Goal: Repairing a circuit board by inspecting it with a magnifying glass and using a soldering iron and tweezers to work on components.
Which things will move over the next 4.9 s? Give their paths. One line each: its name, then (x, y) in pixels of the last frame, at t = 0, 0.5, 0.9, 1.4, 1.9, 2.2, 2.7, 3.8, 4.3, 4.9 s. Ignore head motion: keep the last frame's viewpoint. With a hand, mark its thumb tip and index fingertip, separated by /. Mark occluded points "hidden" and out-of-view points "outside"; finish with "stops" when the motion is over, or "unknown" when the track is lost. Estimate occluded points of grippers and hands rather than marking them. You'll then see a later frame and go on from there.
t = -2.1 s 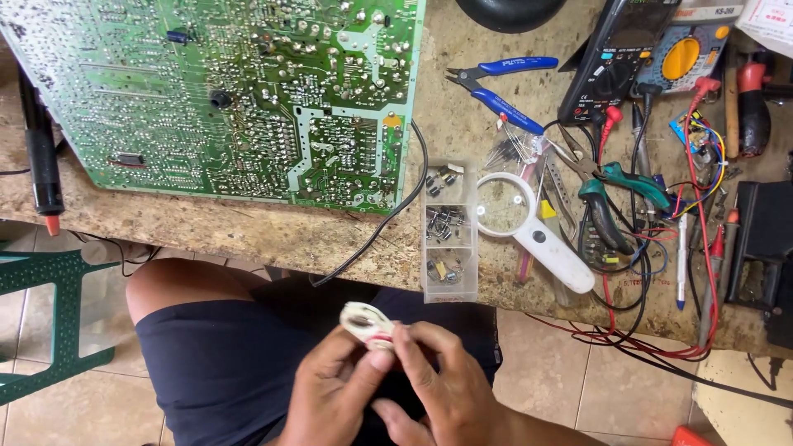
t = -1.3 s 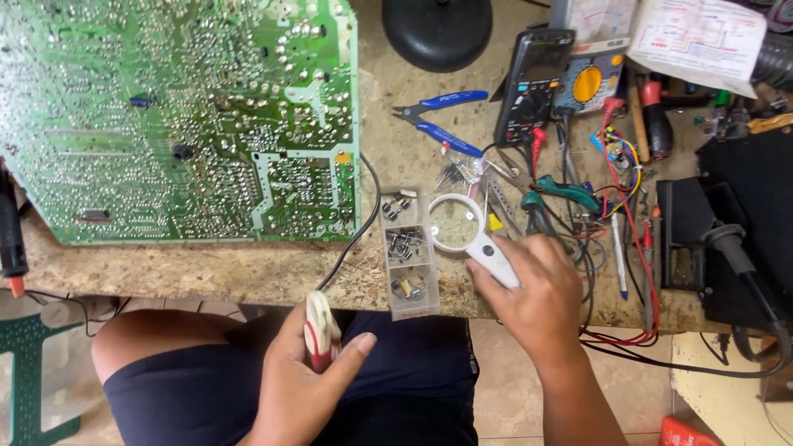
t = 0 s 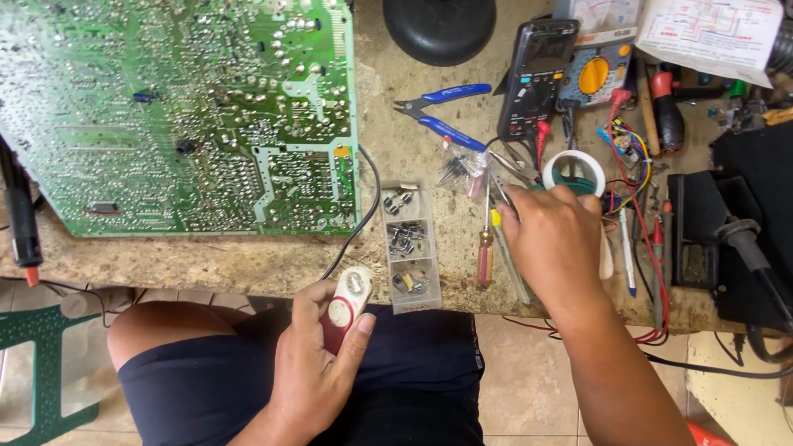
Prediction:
small white and red folding loupe: (346, 306) (295, 285) (330, 302) (381, 310) (352, 299) (331, 293) (350, 297) (372, 296) (373, 297) (362, 297)
curved metal tweezers: (504, 196) (569, 204) (575, 259) (535, 277) (481, 282) (472, 281) (475, 275) (469, 280) (468, 280) (465, 285)
left hand: (368, 322)/(336, 290) (309, 305)/(291, 268) (355, 315)/(324, 290) (417, 313)/(377, 304) (375, 317)/(341, 288) (350, 310)/(320, 284) (366, 315)/(341, 281) (380, 310)/(365, 276) (380, 312)/(364, 278) (373, 313)/(355, 276)
right hand: (502, 209)/(509, 189) (572, 224)/(575, 195) (549, 267)/(556, 250) (521, 280)/(514, 264) (466, 293)/(467, 278) (457, 292)/(460, 277) (467, 283)/(469, 275) (462, 291)/(461, 276) (463, 290)/(460, 277) (465, 296)/(462, 282)

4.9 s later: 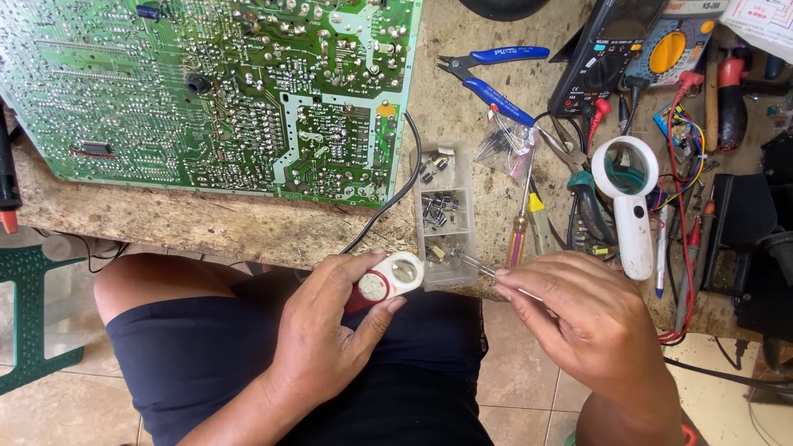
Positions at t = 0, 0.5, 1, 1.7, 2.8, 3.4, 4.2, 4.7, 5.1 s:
small white and red folding loupe: (385, 281) (438, 283) (445, 272) (413, 258) (409, 270) (387, 277) (365, 316) (319, 306) (309, 297)
curved metal tweezers: (506, 281) (509, 282) (524, 287) (555, 261) (497, 221) (485, 294) (450, 339) (490, 306) (493, 277)
left hand: (396, 300)/(378, 257) (440, 291)/(427, 261) (428, 284)/(421, 260) (436, 260)/(413, 257) (446, 266)/(432, 266) (434, 293)/(416, 290) (426, 321)/(389, 323) (375, 295)/(345, 303) (362, 283)/(332, 294)
right hand: (501, 292)/(500, 277) (500, 291)/(505, 278) (503, 289)/(506, 275) (540, 270)/(543, 239) (485, 242)/(470, 256) (456, 299)/(460, 279) (448, 329)/(442, 315) (462, 311)/(473, 277) (478, 288)/(484, 263)

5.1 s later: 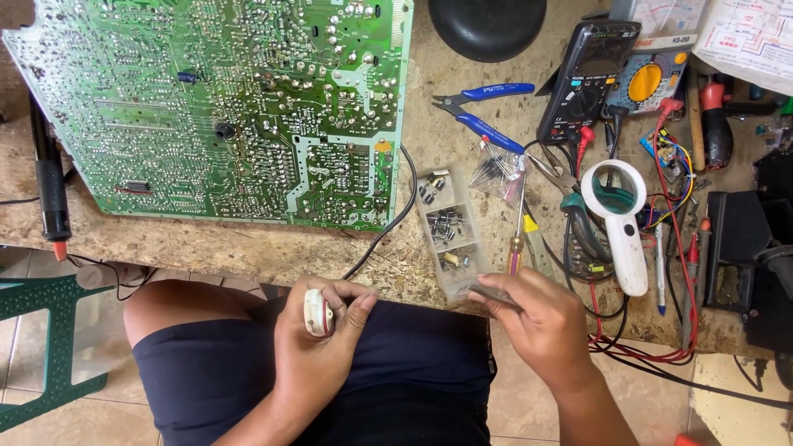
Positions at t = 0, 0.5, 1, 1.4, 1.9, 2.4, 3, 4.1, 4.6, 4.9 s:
small white and red folding loupe: (317, 312) (361, 316) (356, 318) (355, 318) (355, 317) (356, 317) (360, 314) (388, 306) (383, 305) (373, 302)
curved metal tweezers: (491, 294) (534, 266) (497, 278) (503, 288) (499, 278) (499, 282) (496, 282) (499, 282) (503, 285) (518, 281)
left hand: (366, 299)/(338, 309) (394, 290)/(370, 301) (392, 290)/(366, 301) (390, 289)/(365, 300) (391, 288)/(365, 299) (390, 287)/(365, 299) (392, 285)/(367, 298) (393, 277)/(382, 284) (391, 283)/(376, 287) (395, 284)/(377, 286)
right hand: (477, 304)/(481, 280) (533, 279)/(531, 256) (487, 284)/(495, 270) (490, 290)/(498, 282) (492, 282)/(497, 272) (487, 286)/(496, 277) (487, 286)/(495, 279) (489, 287)/(496, 276) (490, 288)/(495, 278) (506, 290)/(511, 275)

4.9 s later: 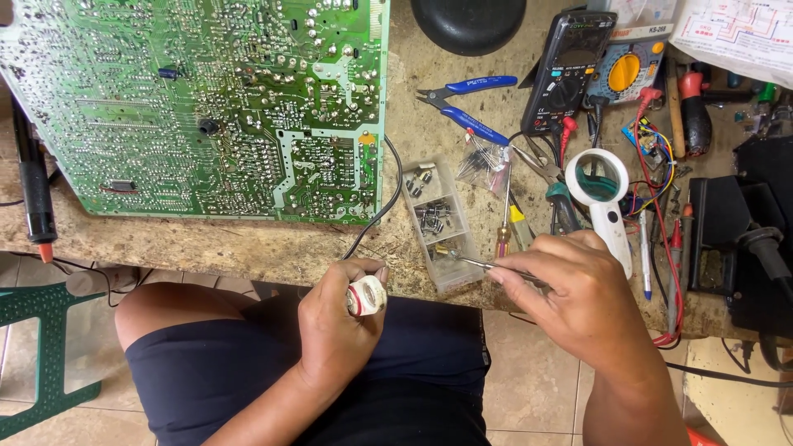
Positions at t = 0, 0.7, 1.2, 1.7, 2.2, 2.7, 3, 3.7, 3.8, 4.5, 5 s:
small white and red folding loupe: (364, 296) (412, 284) (386, 254) (329, 221) (320, 225) (363, 224) (417, 206) (474, 246) (480, 241) (497, 241) (502, 245)
curved metal tweezers: (506, 270) (513, 261) (481, 212) (445, 157) (420, 166) (483, 124) (480, 129) (541, 126) (547, 124) (562, 137) (568, 139)
tiny component with thin wire leads: (454, 255) (445, 256) (429, 243) (411, 229) (392, 213) (416, 204) (432, 197) (475, 180) (479, 180) (489, 187) (492, 191)
left hand: (386, 278)/(368, 280) (445, 282)/(420, 268) (436, 260)/(409, 257) (405, 219)/(363, 222) (393, 223)/(356, 223) (404, 241)/(354, 219) (422, 230)/(396, 189) (455, 248)/(445, 213) (459, 243)/(452, 208) (479, 239)/(467, 206) (490, 241)/(471, 210)
right hand: (494, 280)/(499, 264) (517, 270)/(516, 261) (551, 239)/(544, 232) (414, 186)/(407, 156) (398, 193)/(399, 192) (441, 151)/(435, 149) (445, 150)/(443, 134) (503, 162)/(498, 157) (510, 162)/(504, 155) (514, 174)/(507, 167) (519, 179)/(512, 167)

